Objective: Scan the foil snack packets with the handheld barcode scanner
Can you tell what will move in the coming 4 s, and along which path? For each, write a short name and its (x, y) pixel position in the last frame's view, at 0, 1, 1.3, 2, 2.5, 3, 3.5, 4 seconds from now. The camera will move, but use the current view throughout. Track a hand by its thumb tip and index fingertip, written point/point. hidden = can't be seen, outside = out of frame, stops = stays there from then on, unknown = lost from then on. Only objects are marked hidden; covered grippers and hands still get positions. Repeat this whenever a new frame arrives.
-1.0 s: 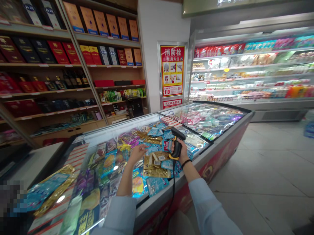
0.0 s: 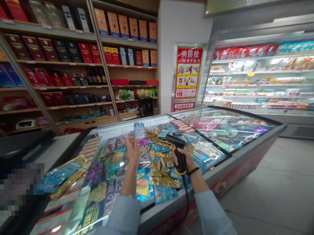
black and yellow barcode scanner: (179, 151) (179, 152) (178, 154) (180, 150) (173, 146) stops
blue foil snack packet: (139, 131) (136, 130) (136, 130) (135, 129) (135, 128) (134, 127) (135, 137) (136, 138)
left hand: (135, 138)/(133, 136) (133, 138)/(131, 136) (132, 137)/(130, 135) (132, 136)/(129, 137) (132, 134)/(129, 136) (131, 134)/(128, 136) (141, 136)/(130, 135) (142, 137)/(129, 135)
right hand: (178, 149)/(174, 150) (177, 149)/(173, 150) (176, 150)/(172, 151) (178, 148)/(173, 148) (169, 146)/(169, 145) stops

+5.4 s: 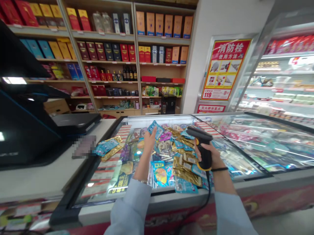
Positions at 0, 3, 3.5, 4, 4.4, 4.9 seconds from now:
black and yellow barcode scanner: (204, 145) (207, 149) (219, 155) (215, 156) (215, 156) (212, 153)
right hand: (200, 143)/(194, 141) (208, 142)/(200, 145) (220, 152)/(212, 151) (216, 152)/(211, 153) (216, 151)/(210, 152) (211, 150)/(206, 152)

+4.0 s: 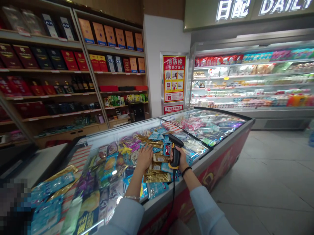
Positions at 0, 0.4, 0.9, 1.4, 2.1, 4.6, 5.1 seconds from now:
black and yellow barcode scanner: (176, 149) (176, 149) (173, 148) (171, 148) (169, 151) (75, 191) (82, 188)
gold foil snack packet: hidden (145, 142) (145, 146) (143, 143) (143, 138) (57, 195) (60, 197)
left hand: (152, 151)/(154, 147) (146, 147)/(147, 143) (143, 151)/(141, 146) (138, 147)/(143, 142) (141, 146)/(144, 137) (34, 214)/(38, 203) (40, 218)/(36, 210)
right hand: (176, 146)/(173, 148) (175, 146)/(172, 148) (172, 145)/(169, 149) (170, 145)/(166, 147) (168, 148)/(164, 149) (68, 190)/(70, 195) (79, 183)/(74, 194)

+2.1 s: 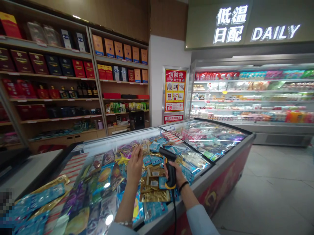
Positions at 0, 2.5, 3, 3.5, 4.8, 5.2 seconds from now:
black and yellow barcode scanner: (170, 165) (63, 209) (71, 204) (66, 209) (178, 167) (179, 168)
gold foil snack packet: (143, 148) (40, 212) (43, 215) (35, 227) (30, 227) (30, 227)
left hand: (141, 157)/(144, 148) outside/(18, 222) outside/(14, 231) outside (142, 163)/(142, 162) (146, 165)/(146, 162)
right hand: (169, 161)/(164, 162) (56, 206)/(56, 213) (70, 198)/(61, 211) (63, 199)/(56, 211) (175, 165)/(174, 167) (175, 165)/(174, 166)

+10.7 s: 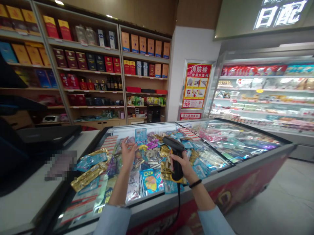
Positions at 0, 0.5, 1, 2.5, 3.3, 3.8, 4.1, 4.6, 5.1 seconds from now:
black and yellow barcode scanner: (176, 155) (124, 170) (112, 176) (164, 149) (198, 153) (197, 155) (197, 156) (196, 156) (197, 154)
blue foil snack packet: (141, 136) (88, 161) (81, 167) (79, 172) stops
gold foil snack packet: hidden hidden hidden hidden hidden (166, 149) (165, 150) (165, 149) (159, 137)
left hand: (137, 143)/(129, 137) (79, 170)/(77, 163) (69, 175)/(74, 171) (122, 148)/(120, 142) (162, 151)/(164, 147) (162, 153)/(167, 150) (164, 152)/(159, 148) (166, 150)/(163, 150) (155, 138)/(151, 137)
right hand: (171, 154)/(172, 155) (116, 172)/(120, 172) (106, 174)/(109, 176) (161, 147)/(161, 149) (195, 151)/(194, 150) (196, 153)/(194, 154) (195, 153)/(193, 155) (195, 153)/(193, 155) (192, 152)/(192, 154)

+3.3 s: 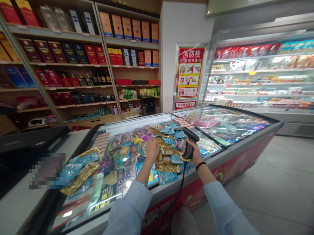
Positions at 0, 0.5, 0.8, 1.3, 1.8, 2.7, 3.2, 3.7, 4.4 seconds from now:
black and yellow barcode scanner: (190, 143) (190, 145) (189, 146) (189, 146) (188, 144) (180, 146) (173, 142) (152, 139) (105, 165)
gold foil snack packet: hidden (159, 142) (159, 142) (159, 141) (150, 131) (147, 130) (142, 130) (80, 144) (69, 177)
left hand: (155, 144)/(157, 140) (156, 146)/(160, 143) (158, 144)/(153, 141) (159, 142)/(156, 143) (146, 132)/(143, 131) (143, 132)/(139, 130) (138, 132)/(133, 130) (75, 148)/(65, 148) (61, 177)/(50, 175)
right hand: (187, 141)/(186, 140) (188, 143)/(186, 144) (187, 143)/(186, 145) (187, 143)/(185, 145) (184, 142)/(184, 145) (174, 146)/(176, 148) (169, 141)/(169, 142) (147, 138)/(150, 140) (99, 165)/(102, 166)

